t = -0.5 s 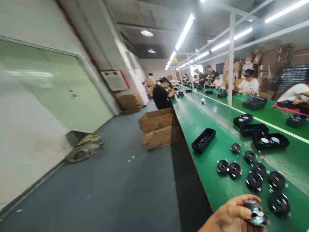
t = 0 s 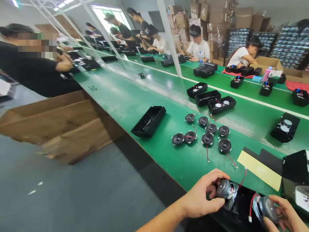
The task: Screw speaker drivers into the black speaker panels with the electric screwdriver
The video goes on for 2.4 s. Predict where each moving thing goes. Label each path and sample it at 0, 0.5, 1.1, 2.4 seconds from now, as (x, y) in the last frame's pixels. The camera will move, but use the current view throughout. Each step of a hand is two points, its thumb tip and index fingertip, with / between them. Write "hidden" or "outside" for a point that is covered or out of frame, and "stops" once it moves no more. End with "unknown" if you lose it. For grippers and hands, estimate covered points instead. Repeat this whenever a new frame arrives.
round speaker driver with red wire: (225, 190) (232, 201) (233, 202) (235, 200)
round speaker driver with red wire: hidden (253, 211) (250, 206) (249, 205)
left hand: (223, 210)/(229, 183) (225, 208)/(234, 197) (231, 213)/(229, 200) (230, 208)/(230, 201)

